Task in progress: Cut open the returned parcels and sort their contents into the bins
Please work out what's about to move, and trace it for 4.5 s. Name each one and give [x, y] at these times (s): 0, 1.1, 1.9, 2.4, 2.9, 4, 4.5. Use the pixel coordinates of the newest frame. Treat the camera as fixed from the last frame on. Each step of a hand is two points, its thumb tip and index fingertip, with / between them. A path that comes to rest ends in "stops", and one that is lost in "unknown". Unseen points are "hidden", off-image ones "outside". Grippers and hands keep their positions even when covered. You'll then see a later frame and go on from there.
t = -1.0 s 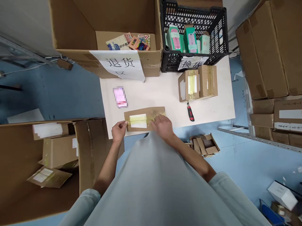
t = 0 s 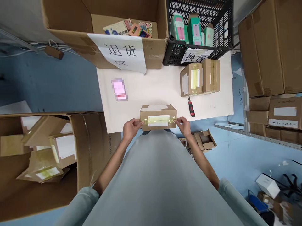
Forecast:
long taped cardboard parcel: [158, 118] [159, 104] [151, 108] [151, 108] [151, 108] [157, 108] [162, 108]
red and black utility knife: [191, 107] [191, 107] [191, 107] [191, 107] [191, 107] [183, 106] [181, 108]
small parcel with white labels and yellow tape: [192, 80] [192, 80] [192, 80] [192, 78] [201, 75] stops
small plain brown taped parcel: [211, 76] [211, 76] [211, 76] [212, 74] hidden [220, 71] [220, 71]
left hand: [143, 122]/[141, 122] [140, 99]/[141, 103] [179, 93]/[174, 86] [193, 89]/[184, 84] [202, 85]/[194, 80] [143, 109]/[140, 106] [146, 111]/[146, 107]
right hand: [174, 119]/[177, 121] [175, 98]/[176, 102] [211, 92]/[214, 90] [211, 86]/[211, 85] unknown

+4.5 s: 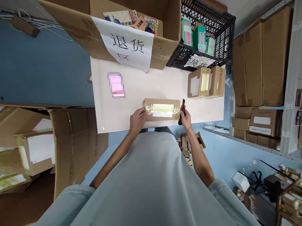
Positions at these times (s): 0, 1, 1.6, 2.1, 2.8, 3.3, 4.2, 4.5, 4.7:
long taped cardboard parcel: [162, 110] [164, 109] [164, 109] [164, 109] [162, 110] [159, 109] [156, 111] stops
red and black utility knife: [182, 112] [160, 113] [158, 112] [157, 110] [185, 110] [184, 109] [182, 110] [179, 111] [177, 112]
left hand: [147, 112]/[147, 107] [150, 114]/[150, 107] [150, 114]/[150, 107] [150, 113]/[150, 107] [150, 112]/[149, 106] [150, 111]/[147, 106] [154, 109]/[144, 102] [151, 111]/[145, 101] [154, 115]/[152, 101]
right hand: [181, 110]/[180, 111] [158, 115]/[155, 109] [158, 114]/[155, 108] [162, 110]/[156, 109] [190, 111]/[184, 109] [189, 109]/[182, 109] [181, 107]/[176, 109] [178, 108]/[173, 110] [177, 109]/[172, 111]

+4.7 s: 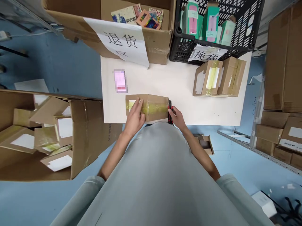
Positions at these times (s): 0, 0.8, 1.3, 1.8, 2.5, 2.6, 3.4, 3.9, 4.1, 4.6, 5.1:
long taped cardboard parcel: [148, 108] [159, 104] [158, 103] [157, 103] [158, 104] [158, 104] [158, 100] [158, 100] [158, 100] [158, 100] [156, 102]
red and black utility knife: [170, 112] [164, 110] [148, 110] [146, 110] [146, 114] [145, 114] [178, 106] [175, 105] [175, 104] [175, 107] [175, 116]
left hand: [143, 112]/[143, 99] [146, 94]/[146, 90] [148, 95]/[147, 93] [146, 96]/[146, 94] [145, 96]/[145, 95] [145, 96]/[145, 95] [170, 105]/[173, 101] [170, 104]/[173, 101] [170, 105]/[174, 101] [169, 104]/[174, 101] [166, 106]/[171, 102]
right hand: [170, 108]/[167, 110] [162, 112]/[164, 107] [148, 114]/[151, 104] [145, 115]/[149, 105] [147, 126]/[149, 113] [147, 129]/[149, 114] [178, 110]/[178, 103] [177, 110]/[177, 102] [176, 110]/[177, 102] [176, 114]/[178, 106] [176, 121]/[178, 113]

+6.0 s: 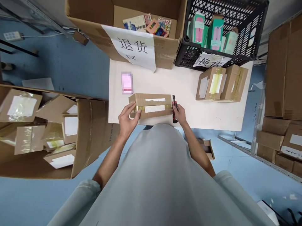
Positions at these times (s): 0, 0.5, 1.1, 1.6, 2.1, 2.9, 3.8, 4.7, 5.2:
long taped cardboard parcel: [151, 105] [167, 108] [165, 108] [165, 108] [165, 108] [167, 106] [163, 107] [166, 106] [167, 104]
red and black utility knife: [184, 111] [187, 108] [161, 109] [159, 109] [176, 108] [190, 110] hidden [182, 106] [167, 112]
left hand: [140, 111]/[138, 104] [153, 109]/[151, 103] [153, 110]/[154, 106] [152, 110]/[154, 106] [152, 110]/[154, 105] [154, 107]/[153, 103] [162, 109]/[158, 97] [153, 110]/[154, 100] [157, 96]/[158, 93]

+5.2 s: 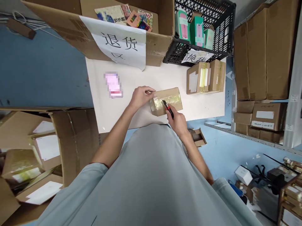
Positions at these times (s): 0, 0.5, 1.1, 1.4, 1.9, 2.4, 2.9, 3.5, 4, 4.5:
red and black utility knife: [168, 109] [158, 110] [157, 111] [155, 109] [157, 118] [184, 112] [185, 103] [182, 103] [182, 105] [186, 116]
left hand: [156, 95]/[156, 92] [157, 98]/[155, 96] [156, 98]/[155, 95] [155, 97]/[155, 95] [154, 98]/[155, 96] [160, 97]/[163, 92] [176, 104]/[177, 98] [177, 105]/[178, 100] [177, 108]/[179, 103] [176, 108]/[178, 102]
right hand: [167, 111]/[167, 104] [157, 113]/[158, 105] [155, 113]/[157, 105] [156, 114]/[157, 106] [162, 124]/[159, 117] [183, 115]/[182, 108] [185, 105]/[180, 103] [183, 107]/[182, 101] [184, 109]/[182, 106] [188, 119]/[186, 114]

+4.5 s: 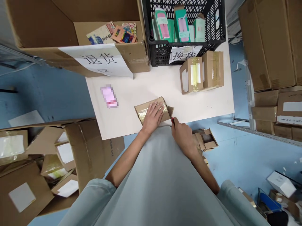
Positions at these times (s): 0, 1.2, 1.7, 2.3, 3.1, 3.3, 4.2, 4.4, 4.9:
long taped cardboard parcel: [153, 111] [138, 114] [150, 112] [152, 112] [153, 113] [153, 109] stops
red and black utility knife: [173, 121] [177, 114] stops
left hand: [162, 113]/[165, 106] [122, 123]/[118, 114] [132, 117]/[135, 110] [131, 114]/[134, 119] [141, 128]/[137, 119] [140, 126]/[136, 119] [151, 123]/[156, 122] [144, 124]/[149, 120] [141, 124]/[136, 113]
right hand: [175, 124]/[175, 118] [160, 105]/[159, 108] [167, 108]/[165, 106] [170, 107]/[169, 108] [166, 100]/[166, 98] unknown

